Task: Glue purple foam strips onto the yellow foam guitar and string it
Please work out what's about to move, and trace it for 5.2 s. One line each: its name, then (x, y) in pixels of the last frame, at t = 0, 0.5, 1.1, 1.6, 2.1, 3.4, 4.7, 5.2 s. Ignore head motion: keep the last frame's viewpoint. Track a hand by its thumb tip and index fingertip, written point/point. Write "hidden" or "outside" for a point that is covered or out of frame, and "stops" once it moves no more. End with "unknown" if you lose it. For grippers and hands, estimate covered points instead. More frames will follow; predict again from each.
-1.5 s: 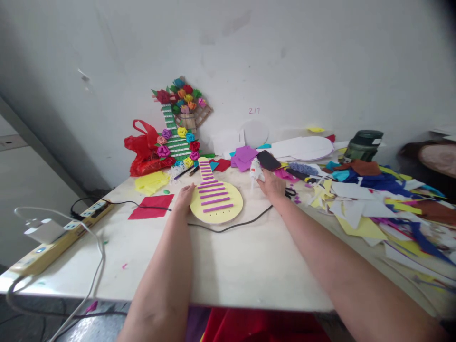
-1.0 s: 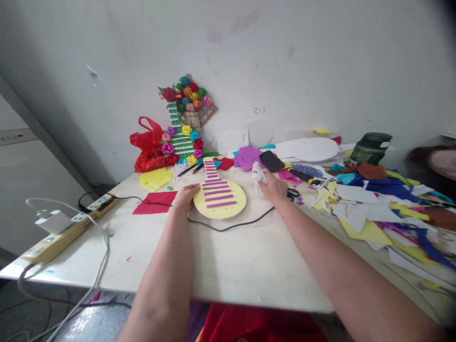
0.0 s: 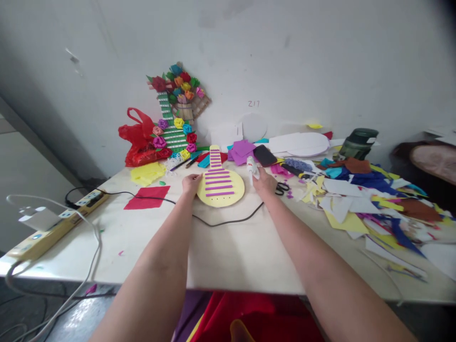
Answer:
left hand: (203, 176)/(202, 178) (199, 174)/(201, 180) (189, 169)/(202, 168) (190, 172)/(203, 168) (191, 172)/(202, 168) (198, 169)/(203, 167) (196, 169)/(203, 173) (246, 181)/(243, 183)
right hand: (254, 175)/(258, 170) (256, 177)/(258, 171) (250, 175)/(252, 172) (245, 174)/(247, 173) (244, 175)/(246, 174) (243, 176)/(245, 175) (248, 171)/(250, 174) (250, 165)/(242, 172)

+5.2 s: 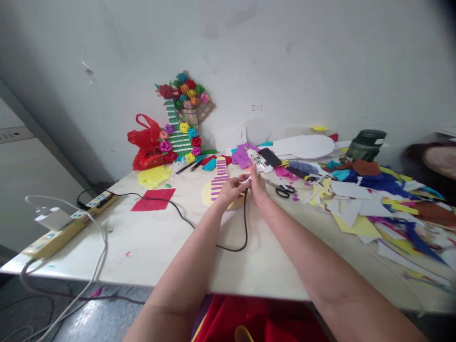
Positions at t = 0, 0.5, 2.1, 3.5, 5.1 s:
white hot glue gun: (256, 164) (250, 163) (189, 190) (169, 195) (165, 199)
left hand: (250, 182)/(247, 184) (246, 180)/(246, 188) (168, 188)/(170, 195) (168, 177)/(166, 178) (205, 180)/(205, 180)
right hand: (254, 166)/(247, 173) (251, 166)/(238, 176) (242, 179)/(242, 187) (238, 183)/(239, 189) (251, 176)/(250, 173)

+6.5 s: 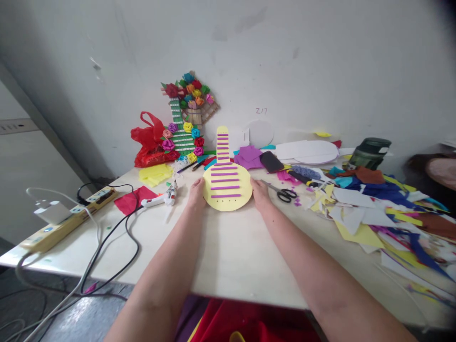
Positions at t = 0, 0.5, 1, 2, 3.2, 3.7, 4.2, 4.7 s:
bundle of white yarn: (180, 165) (180, 165) (180, 165) (180, 165) hidden (187, 165) (184, 156) (208, 143)
left hand: (205, 178)/(207, 177) (210, 181)/(211, 180) (210, 181)/(209, 179) (192, 170)/(191, 169) unknown
right hand: (250, 178)/(248, 182) (251, 182)/(250, 182) (252, 180)/(248, 182) (229, 184)/(226, 181) (230, 185)/(226, 181) (229, 187)/(224, 184) (229, 187)/(224, 184) (228, 179)/(229, 167)

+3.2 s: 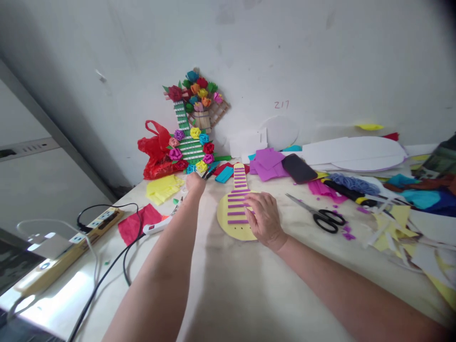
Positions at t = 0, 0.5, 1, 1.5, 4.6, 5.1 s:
bundle of white yarn: hidden (195, 177) (191, 168) (216, 157) (245, 187) (246, 193)
right hand: (248, 210)/(243, 204) (246, 212)/(240, 207) (247, 212)/(240, 207) (245, 203)/(246, 185) (253, 181)/(250, 182) (246, 180)/(241, 180)

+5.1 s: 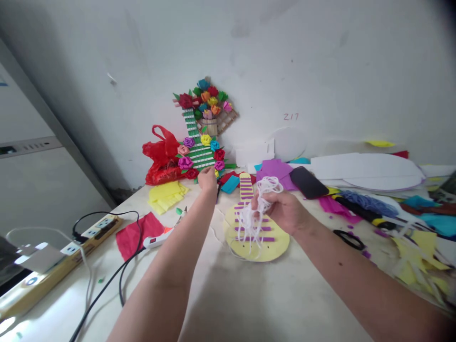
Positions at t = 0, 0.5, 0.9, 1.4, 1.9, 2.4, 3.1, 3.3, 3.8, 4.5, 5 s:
bundle of white yarn: (258, 209) (265, 202) (271, 213) (276, 223) (276, 227) (283, 224) (274, 230) (270, 234) (262, 235) (265, 235) (261, 232)
left hand: (214, 167)/(214, 168) (255, 192)/(256, 205) (254, 214)/(246, 220) (244, 213)/(244, 219) (233, 213)/(236, 217) (234, 215)/(236, 223) (233, 213)/(231, 219) (233, 214)/(231, 215) (238, 217)/(233, 210) (247, 225)/(249, 222) (226, 216)/(225, 215)
right hand: (263, 197)/(257, 197) (274, 197)/(268, 192) (292, 205)/(292, 209) (308, 211)/(308, 222) (307, 215)/(305, 216) (328, 209)/(321, 210) (313, 215)/(311, 220) (315, 221)/(311, 210) (288, 236)/(285, 240) (292, 232)/(286, 229) (304, 223)/(299, 220)

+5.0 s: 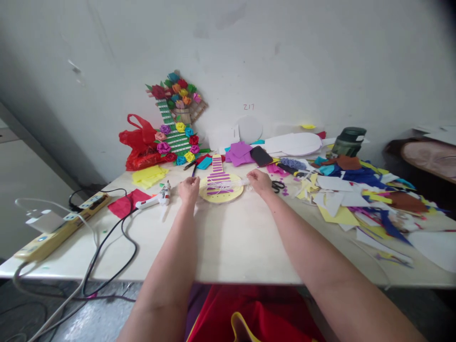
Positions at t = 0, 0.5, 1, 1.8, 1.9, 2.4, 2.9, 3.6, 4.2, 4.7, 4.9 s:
bundle of white yarn: (224, 187) (227, 188) (226, 188) (246, 180) (246, 181) (236, 187) (228, 183) (225, 188) (238, 187) (249, 179) (253, 179)
left hand: (198, 179)/(198, 180) (220, 185)/(219, 181) (216, 184)/(218, 184) (193, 171)/(194, 174) (191, 170)/(193, 174) (195, 170)/(195, 173) (215, 184)/(215, 174) (201, 179)/(206, 174) (215, 187)/(221, 191) (229, 184)/(229, 180) (247, 199)/(251, 192)
right hand: (250, 177)/(248, 177) (243, 183)/(236, 177) (244, 183)/(241, 183) (265, 169)/(263, 163) (264, 171)/(260, 165) (246, 185)/(242, 181) (235, 178)/(232, 177) (228, 179)/(227, 177) (244, 169)/(246, 171) (260, 158)/(248, 165) (265, 154)/(247, 165)

